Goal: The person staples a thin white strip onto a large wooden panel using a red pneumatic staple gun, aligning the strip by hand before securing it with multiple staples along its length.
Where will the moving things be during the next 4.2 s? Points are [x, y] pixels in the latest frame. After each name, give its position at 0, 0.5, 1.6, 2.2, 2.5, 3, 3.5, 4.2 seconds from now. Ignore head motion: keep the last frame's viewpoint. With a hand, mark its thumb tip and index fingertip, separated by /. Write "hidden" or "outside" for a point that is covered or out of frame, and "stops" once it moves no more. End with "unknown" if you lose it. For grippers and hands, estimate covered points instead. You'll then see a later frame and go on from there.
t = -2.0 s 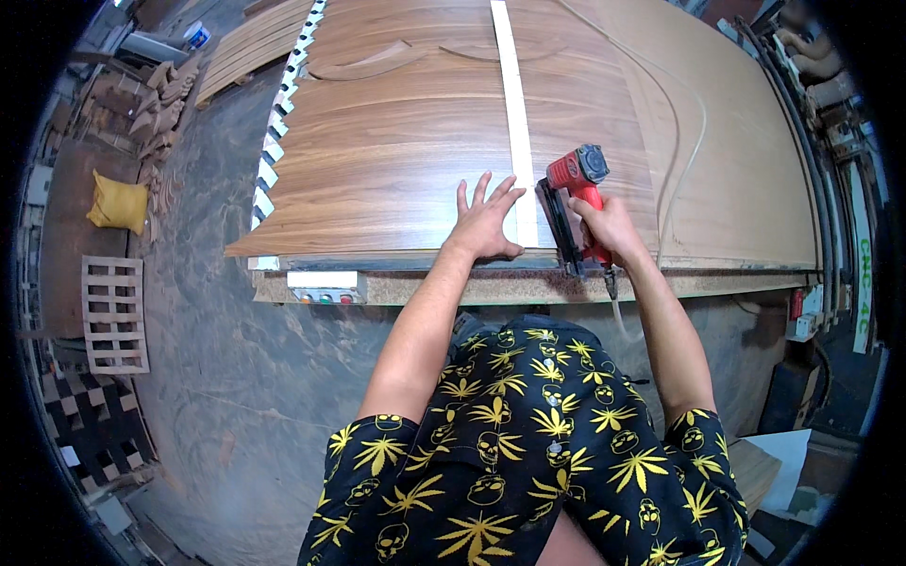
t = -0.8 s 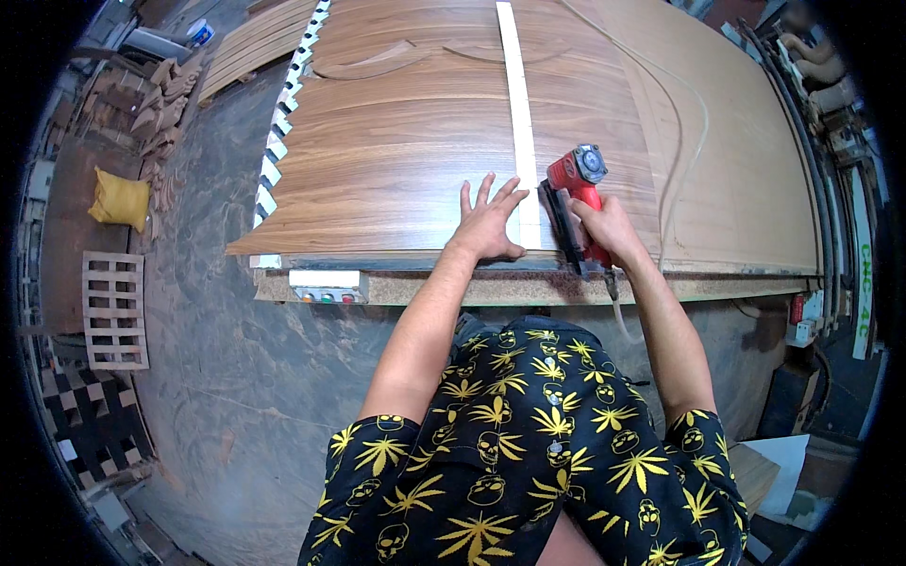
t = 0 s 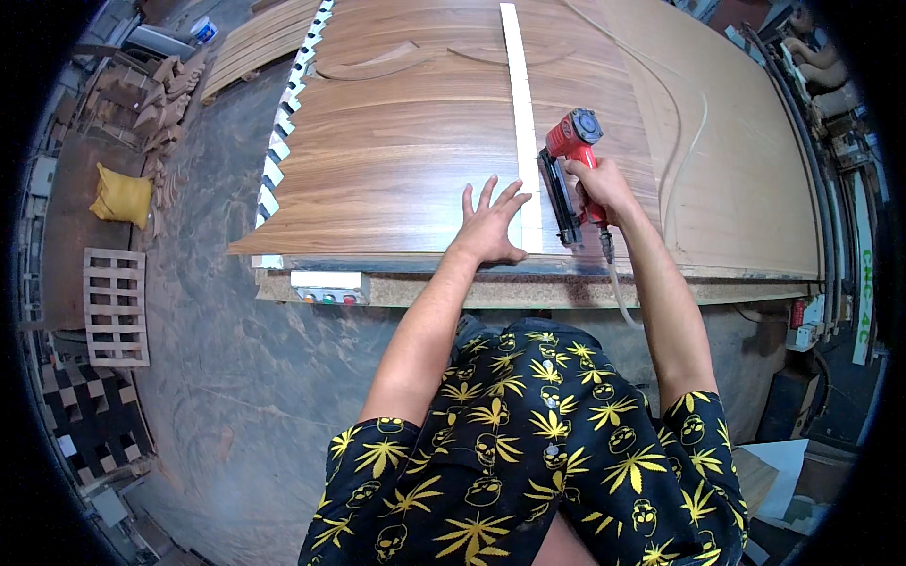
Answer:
red pneumatic staple gun: [573, 158] [572, 158] [571, 157] [575, 150] [570, 130] [567, 124] stops
right hand: [572, 163]/[577, 179] [570, 164]/[575, 180] [570, 164]/[575, 180] [572, 160]/[577, 177] [568, 137]/[575, 156] [562, 128]/[569, 149] stops

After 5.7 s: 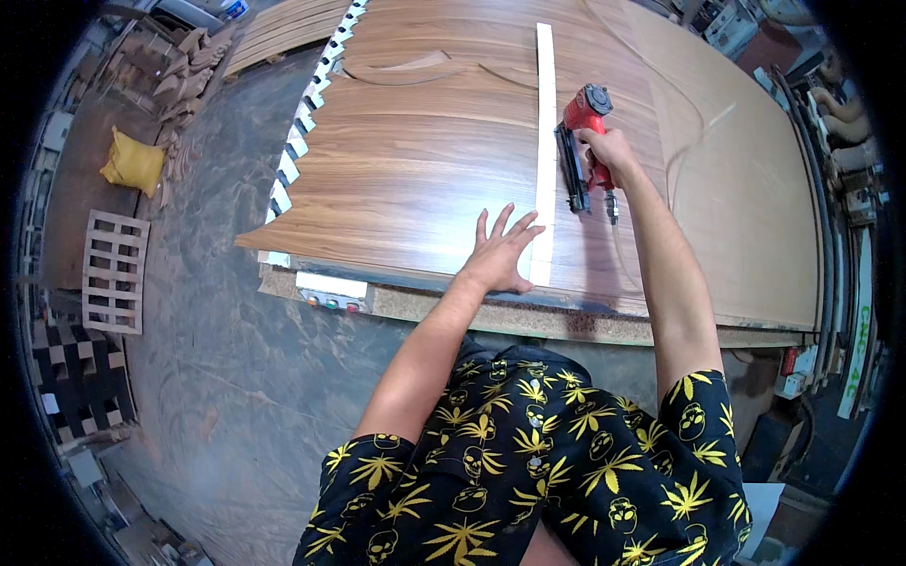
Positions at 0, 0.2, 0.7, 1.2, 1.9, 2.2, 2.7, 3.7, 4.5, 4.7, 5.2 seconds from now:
red pneumatic staple gun: [586, 129] [586, 129] [586, 129] [586, 128] [603, 132] [612, 148] [605, 149] stops
thin white strip: [548, 144] [548, 145] [548, 145] [547, 145] [546, 145] [545, 142] [544, 138] [540, 133] [461, 183] [449, 184] [446, 158]
right hand: [581, 132]/[588, 148] [580, 132]/[587, 148] [580, 132]/[587, 147] [581, 133]/[587, 148] [596, 136]/[601, 153] [605, 153]/[608, 167] [601, 150]/[603, 163] [600, 159]/[602, 172] stops

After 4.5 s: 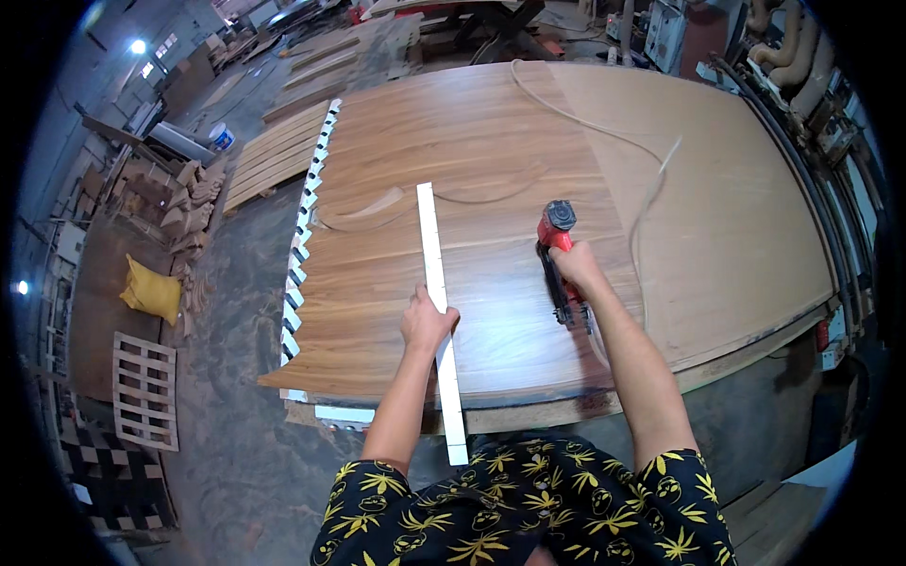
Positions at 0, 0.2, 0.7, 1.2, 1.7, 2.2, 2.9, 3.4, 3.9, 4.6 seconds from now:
red pneumatic staple gun: [558, 245] [561, 243] [560, 245] [567, 249] [566, 249] [563, 242] [559, 238] [560, 240] [538, 245] [549, 244]
thin white strip: [439, 308] [429, 312] [420, 290] [420, 290] [420, 290] [426, 306] [447, 278] [486, 226] [495, 241] [504, 257]
curved wooden offcut: [490, 197] [490, 197] [490, 197] [493, 197] [357, 226] stops
left hand: [452, 309]/[424, 290] [440, 317]/[411, 292] [471, 238]/[457, 208] [493, 198]/[495, 186] [366, 228]/[357, 216] [424, 324]/[405, 293] [458, 356]/[447, 299] [490, 286]/[482, 243] [492, 314]/[487, 262] [506, 333]/[501, 277]
right hand: [554, 251]/[560, 262] [557, 249]/[564, 261] [556, 252]/[564, 264] [559, 249]/[567, 260] [562, 248]/[567, 256] [557, 249]/[566, 260] [554, 245]/[563, 254] [557, 251]/[565, 256] [533, 260]/[538, 267] [539, 254]/[545, 262]

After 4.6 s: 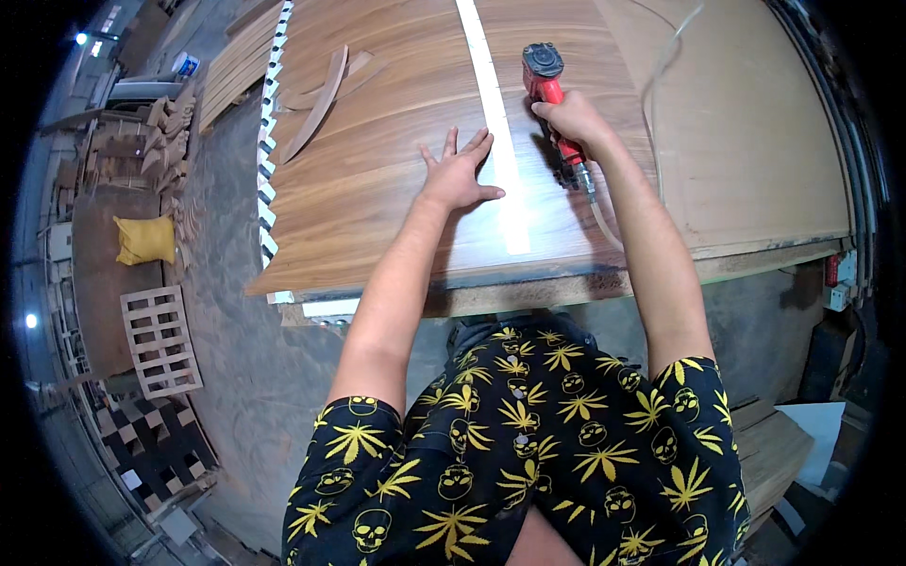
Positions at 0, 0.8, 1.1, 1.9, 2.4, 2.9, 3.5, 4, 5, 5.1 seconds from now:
red pneumatic staple gun: [548, 96] [549, 93] [549, 94] [549, 95] [549, 95] [557, 100] [528, 45] [524, 59] stops
left hand: [501, 199]/[492, 134] [502, 206]/[492, 141] [502, 206]/[492, 141] [494, 163]/[489, 149] [494, 148]/[490, 107] [493, 156]/[487, 82] stops
right hand: [536, 107]/[544, 117] [538, 107]/[549, 119] [537, 108]/[549, 118] [539, 108]/[549, 118] [539, 111]/[548, 117] [550, 116]/[562, 129] [527, 62]/[532, 69] [524, 73]/[527, 80] stops

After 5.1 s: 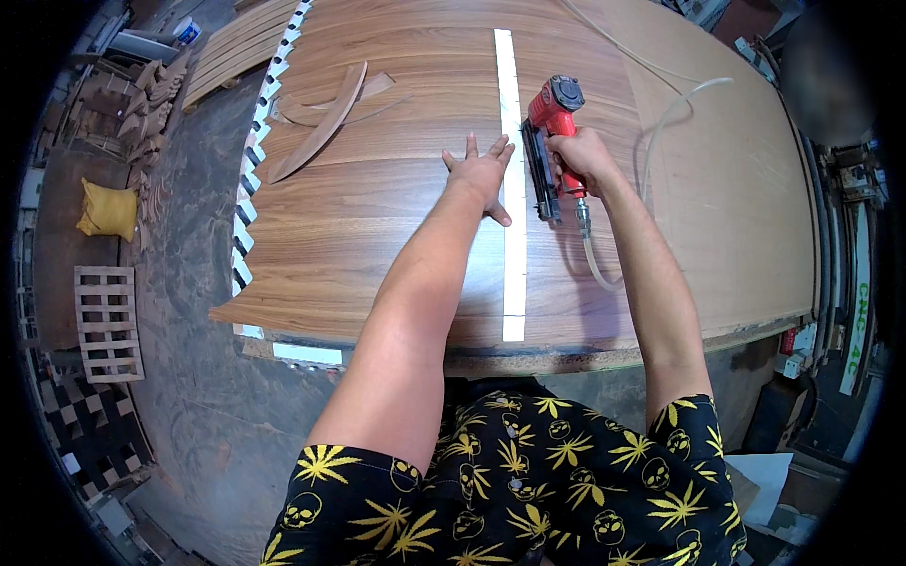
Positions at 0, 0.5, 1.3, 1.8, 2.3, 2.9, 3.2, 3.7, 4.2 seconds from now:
red pneumatic staple gun: [556, 129] [556, 128] [555, 100] [550, 97] [549, 97] [554, 81] [548, 70] stops
right hand: [550, 144]/[552, 152] [551, 145]/[553, 152] [549, 114]/[551, 121] [545, 110]/[546, 116] [545, 110]/[546, 116] [547, 92]/[551, 100] [543, 79]/[546, 87] stops

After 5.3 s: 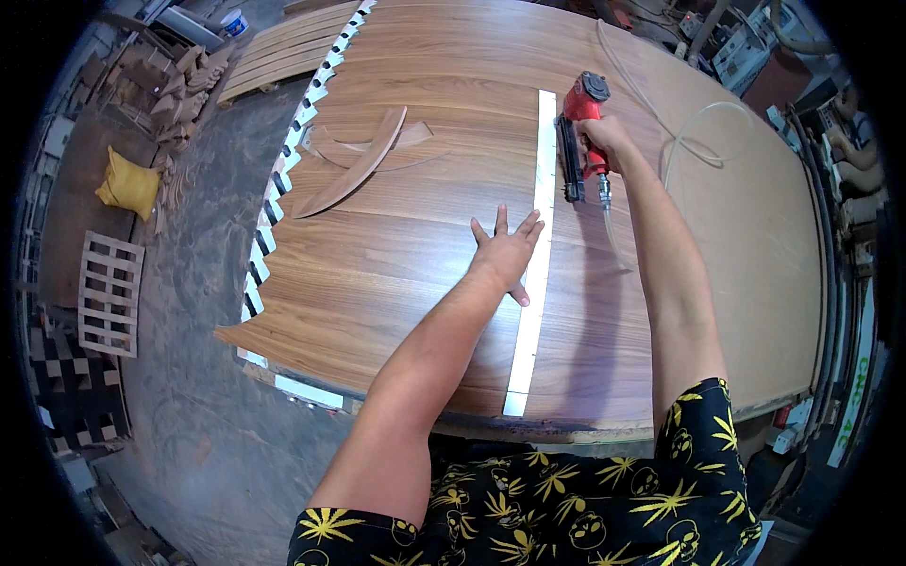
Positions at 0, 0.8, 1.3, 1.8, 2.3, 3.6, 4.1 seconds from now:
red pneumatic staple gun: [585, 117] [583, 115] [584, 115] [583, 115] [603, 128] [718, 417] [712, 420]
thin white strip: hidden hidden hidden hidden [541, 244] [549, 194] [561, 112]
right hand: [578, 130]/[581, 134] [579, 128]/[581, 133] [579, 127]/[582, 132] [578, 129]/[582, 133] [599, 137]/[601, 144] [694, 443]/[708, 416] [686, 447]/[701, 426]

